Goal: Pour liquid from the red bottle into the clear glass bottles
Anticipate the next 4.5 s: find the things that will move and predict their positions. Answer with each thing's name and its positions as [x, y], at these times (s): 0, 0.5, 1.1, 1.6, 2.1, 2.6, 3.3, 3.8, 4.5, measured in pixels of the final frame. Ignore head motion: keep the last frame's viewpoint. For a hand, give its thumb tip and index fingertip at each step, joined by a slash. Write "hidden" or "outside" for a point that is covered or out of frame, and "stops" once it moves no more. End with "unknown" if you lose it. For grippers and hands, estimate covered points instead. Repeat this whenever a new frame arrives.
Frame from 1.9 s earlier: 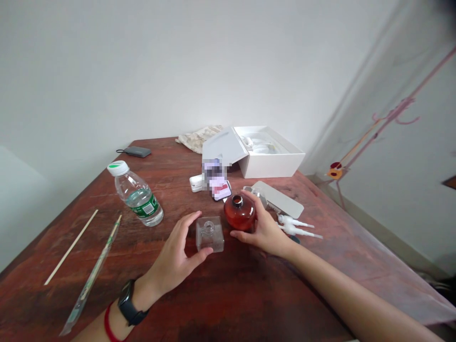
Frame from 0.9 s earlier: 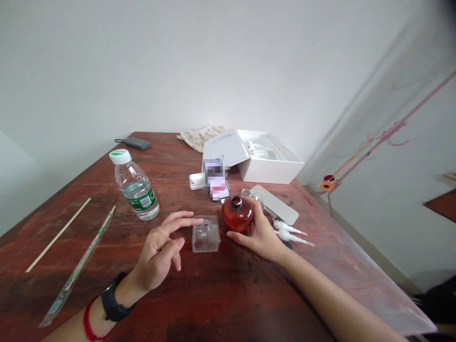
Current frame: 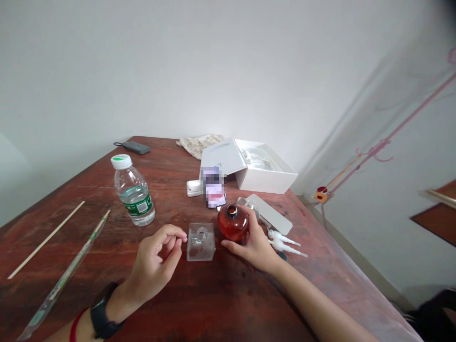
round red glass bottle: [233, 223] [232, 224] [230, 228] [228, 233] [231, 226] [234, 226] [232, 232] [234, 235] [235, 240]
square clear glass bottle: [201, 242] [201, 242] [201, 242] [199, 245] [200, 244] [199, 244] [199, 245] [199, 245] [194, 250]
left hand: [178, 243]/[183, 243] [172, 248]/[179, 263] [179, 243]/[187, 242] [195, 258]/[199, 225] [194, 256]/[201, 227] [197, 253]/[201, 231] [198, 251]/[202, 231] [199, 250]/[204, 229] [198, 259]/[206, 235]
right hand: [222, 243]/[235, 208] [222, 244]/[234, 209] [220, 250]/[229, 210] [221, 253]/[228, 212] [222, 245]/[232, 207] [221, 244]/[237, 207] [226, 257]/[228, 212] [234, 258]/[225, 214] [240, 264]/[222, 218]

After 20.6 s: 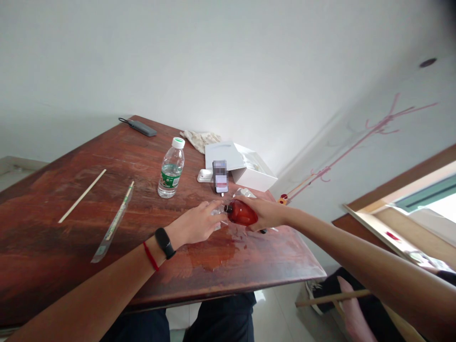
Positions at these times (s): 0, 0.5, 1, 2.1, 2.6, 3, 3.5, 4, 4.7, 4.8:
left hand: [219, 223]/[229, 219] [219, 224]/[229, 217] [218, 224]/[229, 217] [218, 223]/[232, 213] [219, 223]/[225, 198] [218, 223]/[223, 207] stops

